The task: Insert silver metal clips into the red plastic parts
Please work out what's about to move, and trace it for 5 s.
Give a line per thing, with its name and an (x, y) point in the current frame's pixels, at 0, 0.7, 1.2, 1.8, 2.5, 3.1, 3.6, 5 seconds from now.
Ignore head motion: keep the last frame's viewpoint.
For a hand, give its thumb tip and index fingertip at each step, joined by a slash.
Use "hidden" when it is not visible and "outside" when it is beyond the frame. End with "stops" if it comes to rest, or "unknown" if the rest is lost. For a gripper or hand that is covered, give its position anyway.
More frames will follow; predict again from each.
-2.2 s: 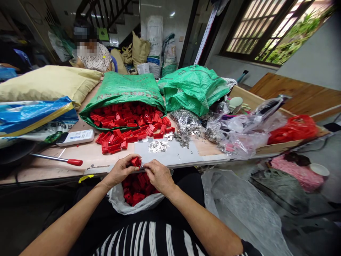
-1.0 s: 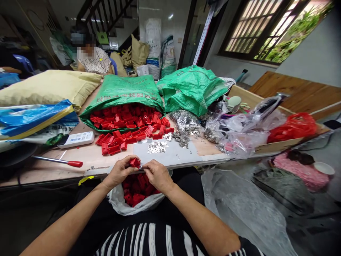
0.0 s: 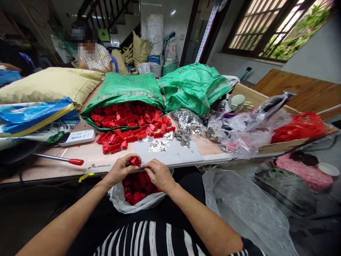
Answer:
thin metal pick tool with yellow handle: (143, 167) (144, 165) hidden hidden (150, 160) (179, 167) (179, 152) (155, 154)
right hand: (146, 168)/(142, 167) (146, 167)/(143, 166) (146, 168)/(143, 167) (146, 167)/(142, 166) (152, 163)/(146, 161) (180, 170)/(176, 167) (178, 156)/(177, 154) (150, 155)/(151, 157)

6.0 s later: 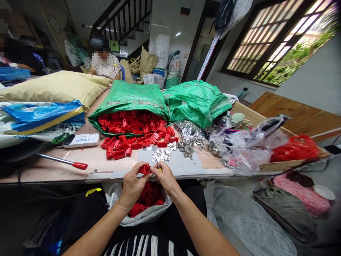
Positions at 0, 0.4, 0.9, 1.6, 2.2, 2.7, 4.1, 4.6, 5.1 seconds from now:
red plastic part: (145, 169) (145, 168) (147, 169) (149, 171) (150, 174) (145, 171) (140, 167) (139, 173) (144, 180)
thin metal pick tool with yellow handle: (158, 165) (156, 171) (155, 175) (157, 177) (160, 174) (159, 169) hidden (152, 177) (152, 178)
left hand: (150, 173)/(148, 165) (150, 172)/(147, 160) (149, 172)/(150, 160) (149, 174)/(150, 161) (150, 178)/(150, 162) (149, 177)/(148, 166) (143, 173)/(145, 165) (144, 174)/(142, 169) (140, 174)/(145, 174)
right hand: (151, 167)/(154, 170) (155, 173)/(150, 170) (155, 178)/(149, 178) (155, 180)/(151, 180) (156, 182)/(156, 176) (154, 172)/(154, 170) (149, 174)/(146, 174) (154, 178)/(149, 170) (151, 184)/(145, 173)

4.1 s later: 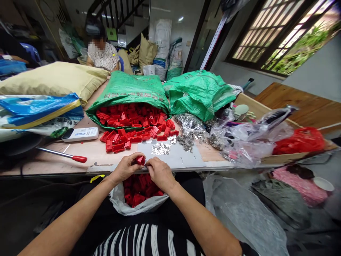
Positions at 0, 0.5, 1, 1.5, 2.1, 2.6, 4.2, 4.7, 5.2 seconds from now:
red plastic part: (140, 160) (139, 166) (143, 173) (145, 172) (146, 173) hidden hidden hidden hidden
red plastic part: (174, 133) (174, 133) (174, 133) (174, 133) (174, 133) (174, 133) (183, 139) (155, 182) (153, 181)
left hand: (143, 166)/(145, 158) (143, 167)/(142, 162) (140, 167)/(144, 167) (141, 168)/(144, 167) (143, 170)/(145, 169) (140, 179)/(140, 174) (140, 183)/(142, 181) (156, 184)/(152, 171) (151, 181)/(148, 170)
right hand: (149, 167)/(145, 167) (154, 171)/(148, 163) (150, 177)/(145, 166) (152, 175)/(147, 168) (153, 173)/(148, 170) (165, 166)/(159, 164) (186, 140)/(185, 141) (157, 187)/(157, 183) (198, 156)/(196, 154)

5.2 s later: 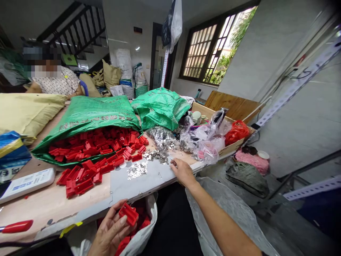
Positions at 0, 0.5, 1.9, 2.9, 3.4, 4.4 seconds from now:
red plastic part: (128, 214) (124, 206) (119, 210) (120, 233) (119, 237) (104, 219)
thin metal pick tool with yellow handle: hidden hidden (139, 195) (141, 212) (136, 214) hidden
left hand: (126, 214)/(124, 201) (125, 211)/(119, 201) (125, 210)/(124, 195) (129, 230)/(133, 215) (123, 238)/(124, 220) (112, 221)/(113, 208)
right hand: (172, 165)/(170, 163) (169, 163)/(168, 162) (133, 199)/(132, 203) (133, 224)/(134, 213) (132, 233)/(129, 220) (128, 177)/(130, 174)

